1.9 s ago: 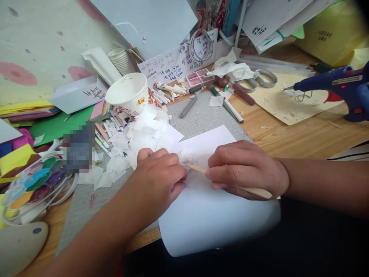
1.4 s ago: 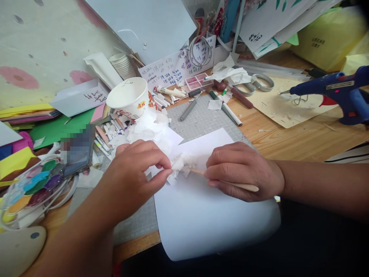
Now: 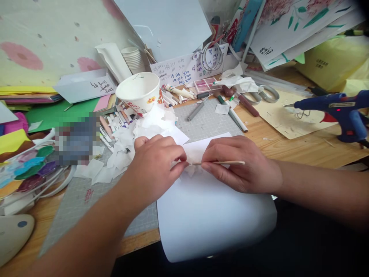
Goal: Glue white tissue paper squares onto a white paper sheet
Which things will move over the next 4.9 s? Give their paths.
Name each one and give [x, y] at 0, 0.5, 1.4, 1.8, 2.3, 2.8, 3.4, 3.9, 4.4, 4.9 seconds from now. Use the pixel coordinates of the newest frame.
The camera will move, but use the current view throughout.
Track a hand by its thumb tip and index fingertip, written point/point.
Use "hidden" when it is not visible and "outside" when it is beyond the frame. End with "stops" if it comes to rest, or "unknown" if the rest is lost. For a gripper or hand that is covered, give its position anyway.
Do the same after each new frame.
wooden craft stick: [218, 162] [213, 147] [215, 145] [217, 146] [219, 146] [220, 145] [229, 140] [235, 136] [213, 150] [204, 150]
white tissue paper square: hidden hidden hidden [171, 144] [170, 145] [190, 159] [193, 158] [193, 161] [192, 152] [188, 156]
left hand: [182, 160]/[181, 166] [179, 165]/[182, 169] [154, 140]/[157, 142] [163, 147]/[167, 145] [163, 138]/[166, 144] [185, 159]/[184, 164] [192, 158]/[188, 163] [191, 159]/[187, 164] [188, 159]/[188, 162] [182, 159]/[183, 162]
right hand: [205, 165]/[208, 169] [202, 148]/[207, 156] [201, 149]/[206, 158] [205, 148]/[209, 158] [206, 148]/[209, 157] [208, 148]/[211, 156] [211, 143]/[216, 151] [215, 137]/[219, 149] [200, 154]/[204, 160] [195, 155]/[199, 161]

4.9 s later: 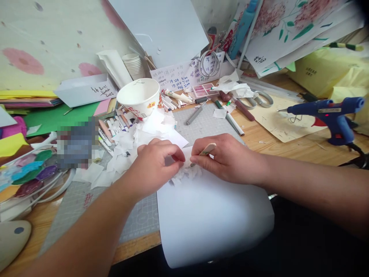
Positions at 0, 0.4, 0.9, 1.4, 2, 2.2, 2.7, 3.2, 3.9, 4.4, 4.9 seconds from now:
wooden craft stick: [203, 153] [217, 150] [215, 158] [218, 152] [223, 149] [224, 147] [237, 151] [216, 163] [208, 158] [263, 133] [269, 155]
white tissue paper square: hidden hidden hidden hidden [166, 145] [172, 154] [191, 165] [192, 164] [187, 162] hidden hidden
left hand: [181, 162]/[183, 165] [180, 167]/[183, 171] [176, 170]/[190, 178] [156, 146]/[164, 145] [161, 150]/[162, 155] [168, 155]/[167, 157] [187, 167]/[185, 170] [185, 169]/[184, 173] [180, 164]/[180, 168] [183, 165]/[181, 163] [196, 178]/[201, 160]
right hand: [194, 158]/[198, 164] [205, 150]/[210, 159] [202, 162]/[206, 168] [204, 154]/[208, 163] [209, 151]/[213, 160] [211, 147]/[214, 157] [216, 152]/[219, 162] [202, 167]/[208, 174] [196, 163]/[202, 170] [254, 128]/[252, 140] [256, 159]/[252, 162]

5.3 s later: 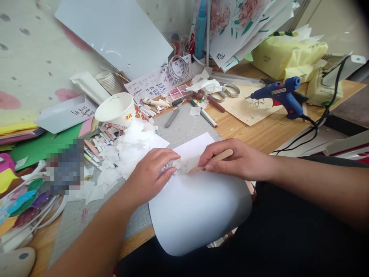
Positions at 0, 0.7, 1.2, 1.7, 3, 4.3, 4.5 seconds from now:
wooden craft stick: [211, 161] [205, 153] [200, 156] [203, 155] [203, 146] stops
blue hot glue gun: [280, 93] [280, 93] [280, 93] [280, 93] [280, 92] [216, 187] [215, 187]
left hand: [175, 168]/[179, 159] [178, 168]/[179, 160] [173, 163]/[175, 156] [164, 177]/[173, 161] [179, 167]/[184, 159] stops
right hand: [206, 168]/[203, 170] [202, 159]/[198, 158] [197, 164]/[194, 163] [198, 161]/[195, 160] [281, 103]/[287, 93] [220, 188]/[223, 188] [216, 183]/[224, 186]

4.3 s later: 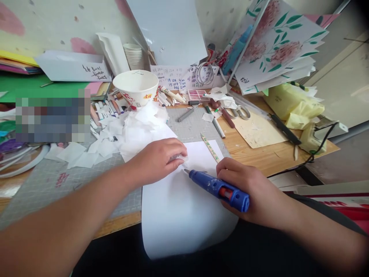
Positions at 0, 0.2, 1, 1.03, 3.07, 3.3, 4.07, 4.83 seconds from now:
blue hot glue gun: [219, 189] [215, 189] [214, 192] [214, 192] [230, 181] [241, 181] [294, 166] hidden
left hand: [183, 159]/[187, 158] [183, 159]/[187, 158] [182, 160]/[187, 159] [182, 159]/[187, 159] [69, 136]/[69, 132] [71, 152]/[81, 152] [139, 109]/[137, 104] [297, 183]/[276, 167]
right hand: [221, 191]/[222, 192] [217, 187]/[223, 192] [219, 186]/[229, 194] [219, 186]/[228, 194] [228, 183]/[219, 187] [232, 188]/[226, 189] unknown

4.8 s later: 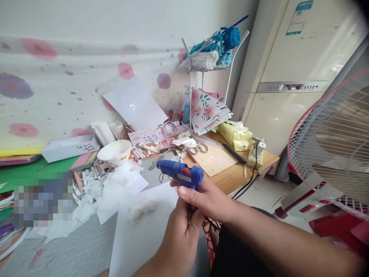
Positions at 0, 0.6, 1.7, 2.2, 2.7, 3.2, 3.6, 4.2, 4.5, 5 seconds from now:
blue hot glue gun: [182, 173] [185, 190] [183, 190] [183, 194] [189, 194] [181, 215] [183, 215] [185, 216] [184, 217] [181, 221]
long translucent glue stick: hidden hidden [284, 232] [291, 224] [264, 212] [227, 221] [221, 224] [212, 230] [209, 230] [206, 232]
left hand: [201, 204]/[201, 194] [195, 219]/[194, 214] [195, 222]/[197, 221] [200, 228]/[200, 220] [205, 236]/[207, 228] [176, 270]/[181, 253] [168, 259]/[176, 256] [170, 260]/[177, 258] [170, 262]/[176, 259] [168, 262]/[176, 261]

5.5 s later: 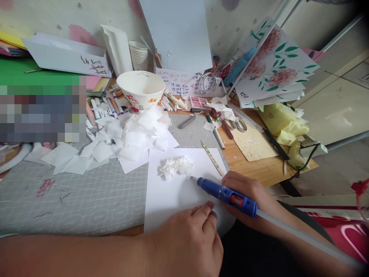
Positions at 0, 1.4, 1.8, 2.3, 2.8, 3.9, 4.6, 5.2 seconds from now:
wooden craft stick: [212, 158] [212, 158] [212, 158] [212, 158] [212, 158] [216, 149] [265, 151] [255, 148]
blue hot glue gun: [228, 196] [217, 198] [209, 183] [302, 147] [275, 134] [304, 147] stops
long translucent glue stick: [306, 239] hidden hidden outside [346, 140] [361, 148] stops
white tissue paper square: hidden hidden hidden hidden hidden hidden [134, 141] [175, 130]
left hand: [214, 244]/[216, 233] [207, 250]/[207, 235] [202, 246]/[207, 234] [208, 241]/[212, 232] [202, 223]/[216, 219] [170, 242]/[182, 222] [128, 154]/[127, 147] [176, 132]/[172, 123]
right hand: [227, 201]/[228, 201] [230, 199]/[222, 196] [228, 187]/[226, 185] [273, 153]/[272, 152] [265, 138]/[266, 139] [224, 152]/[212, 150] [251, 149]/[251, 149] [250, 149]/[238, 145]

